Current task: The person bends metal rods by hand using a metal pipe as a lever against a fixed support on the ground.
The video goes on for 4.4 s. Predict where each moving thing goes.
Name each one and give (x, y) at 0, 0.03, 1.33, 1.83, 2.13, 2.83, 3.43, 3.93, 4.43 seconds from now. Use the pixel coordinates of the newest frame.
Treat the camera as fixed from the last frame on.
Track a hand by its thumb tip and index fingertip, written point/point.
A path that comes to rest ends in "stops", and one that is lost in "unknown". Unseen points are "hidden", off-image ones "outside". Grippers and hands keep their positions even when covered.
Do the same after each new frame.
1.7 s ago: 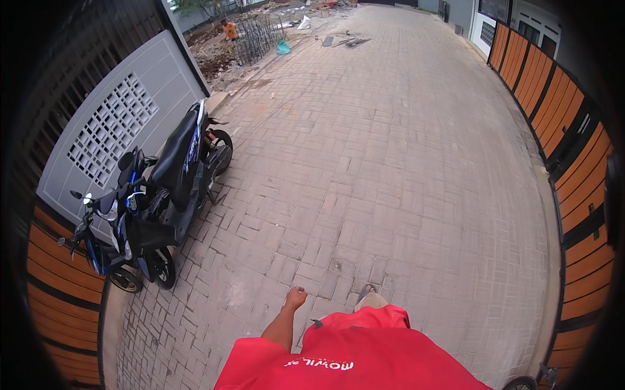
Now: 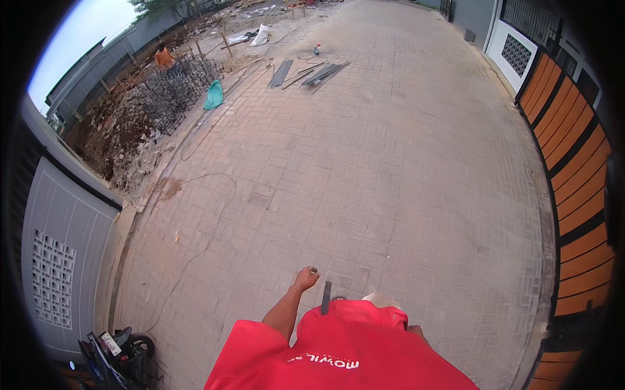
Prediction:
left hand: (311, 276)/(307, 274) (320, 258)/(316, 255) (365, 64)/(363, 66) (356, 80)/(355, 83) (353, 47)/(351, 50) (346, 45)/(347, 46) (320, 18)/(318, 19) (316, 30)/(317, 30) (277, 12)/(274, 15)
right hand: (398, 324)/(399, 327) (400, 326)/(401, 330) (416, 116)/(417, 119) (393, 45)/(393, 47) (393, 60)/(394, 62) (365, 26)/(366, 27) (351, 30)/(352, 31) (323, 15)/(323, 16) (315, 19)/(315, 20)

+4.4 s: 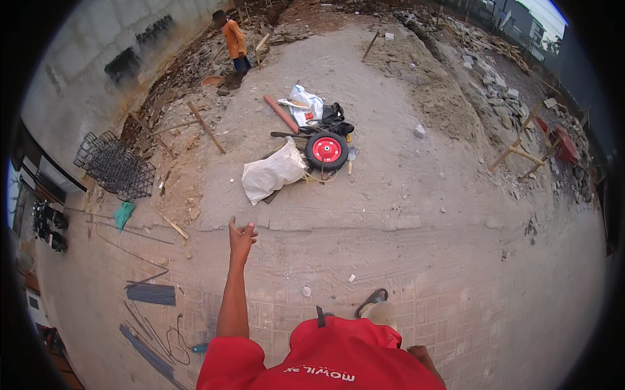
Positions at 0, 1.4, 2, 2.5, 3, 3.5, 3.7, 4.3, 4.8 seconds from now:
red wooden beam: (282, 114) (282, 114) (282, 114) (282, 114) (282, 114) (282, 114) (282, 114) (280, 113) (270, 95)
left hand: (252, 224)/(233, 218) (337, 89)/(332, 93) (288, 42)/(283, 46) (295, 46)/(293, 50) (283, 35)/(283, 40) (276, 42)/(277, 46) (279, 47)/(281, 52) stops
right hand: (405, 350)/(405, 349) (417, 109)/(419, 114) (359, 33)/(359, 35) (345, 34)/(346, 34) (270, 23)/(269, 26) (263, 43)/(262, 46) (258, 53)/(257, 57) (270, 95)/(263, 101) (265, 76)/(264, 81)

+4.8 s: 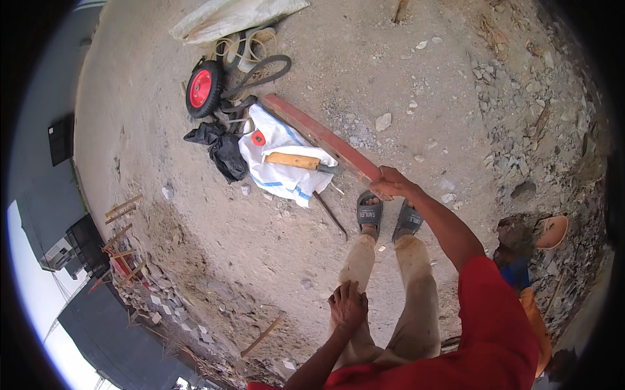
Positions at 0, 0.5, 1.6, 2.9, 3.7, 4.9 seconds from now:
red wooden beam: (328, 137) (465, 283) hidden hidden hidden hidden
left hand: (364, 296)/(355, 283) (350, 295)/(335, 280) (245, 139)/(241, 136) (178, 5)/(180, 9) outside unknown
right hand: (372, 191)/(379, 182) (459, 319)/(468, 312) (517, 169)/(521, 169) unknown

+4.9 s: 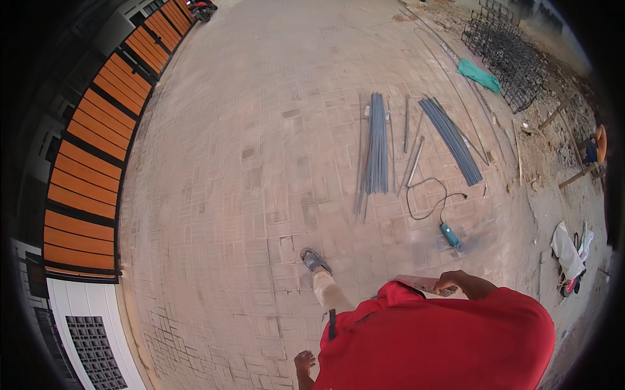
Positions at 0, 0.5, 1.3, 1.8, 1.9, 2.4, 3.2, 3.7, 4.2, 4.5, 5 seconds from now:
red wooden beam: (422, 285) (351, 190) (322, 76) (326, 73) (330, 80) (352, 95) (354, 97) (360, 109) (357, 104) stops
left hand: (312, 353)/(309, 349) (219, 168)/(218, 169) (328, 78)/(321, 81) (325, 72)/(323, 70) (327, 80)/(325, 75) (332, 102)/(332, 95) (333, 104)/(334, 97) (334, 108)/(338, 102) (340, 102)/(345, 95) (354, 119)/(355, 124) (375, 131)/(375, 137)
right hand: (438, 296)/(443, 292) (356, 200)/(362, 211) (309, 68)/(322, 75) (357, 102)/(365, 106) (362, 121)/(369, 125) (356, 139)/(361, 137) (364, 130)/(370, 129) (373, 137)/(377, 134) (377, 136)/(393, 140) (380, 133)/(387, 142) (395, 143)/(397, 144)

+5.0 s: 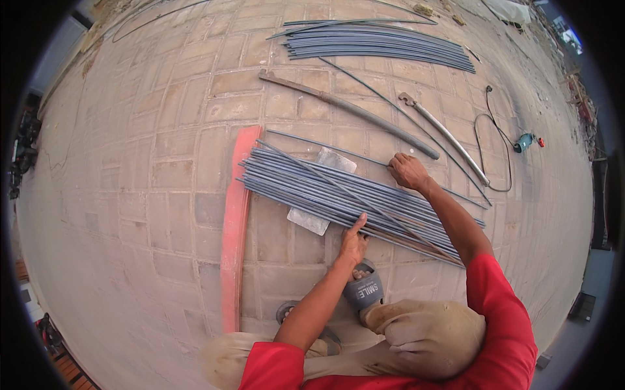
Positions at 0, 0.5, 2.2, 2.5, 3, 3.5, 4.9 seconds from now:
bundle of steel rods: (361, 203) (356, 200) (329, 241) (327, 242) (318, 241) (304, 239) (351, 244)
gray paving brick: (321, 192) (321, 192) (321, 192) (318, 197) (308, 154) (314, 110) (314, 110)
left hand: (363, 215)/(362, 213) (358, 208)/(366, 204) (307, 241)/(308, 236) (304, 243)/(306, 238) (293, 238)/(284, 236) (291, 243)/(289, 236) (282, 233)/(286, 225)
right hand: (391, 169)/(394, 166) (388, 208)/(397, 191) (355, 250)/(361, 214) (343, 216)/(314, 189) (314, 171)/(288, 135) (313, 238)/(319, 227) (323, 247)/(324, 229)

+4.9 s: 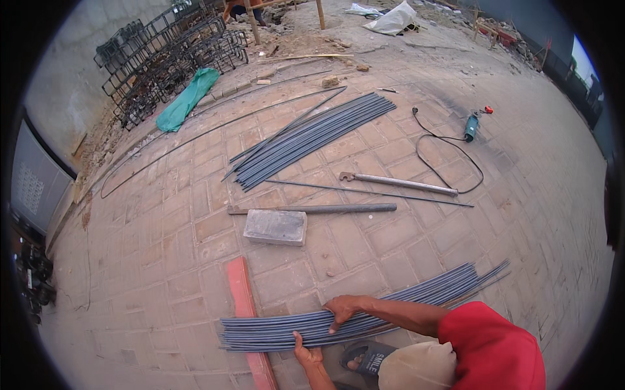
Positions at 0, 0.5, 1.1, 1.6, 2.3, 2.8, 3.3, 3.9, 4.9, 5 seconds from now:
bundle of steel rods: (361, 319) (346, 329) (314, 332) (308, 334) (343, 330) (351, 328) (354, 324) (360, 328) (339, 332) (337, 334)
left hand: (293, 333)/(296, 326) (282, 346)/(284, 339) (286, 345)/(285, 342) (291, 350)/(288, 348) (286, 321)/(264, 307) (289, 325)/(272, 312) (306, 319)/(295, 308) (319, 320)/(308, 308) (287, 331)/(277, 311) (284, 335)/(275, 315)
right hand: (330, 332)/(327, 317) (317, 342)/(316, 329) (311, 326)/(319, 318) (313, 312)/(321, 311) (345, 324)/(346, 303) (343, 328)/(343, 306) (341, 327)/(340, 306) (386, 305)/(387, 286) (397, 302)/(395, 286) (394, 303)/(392, 287)

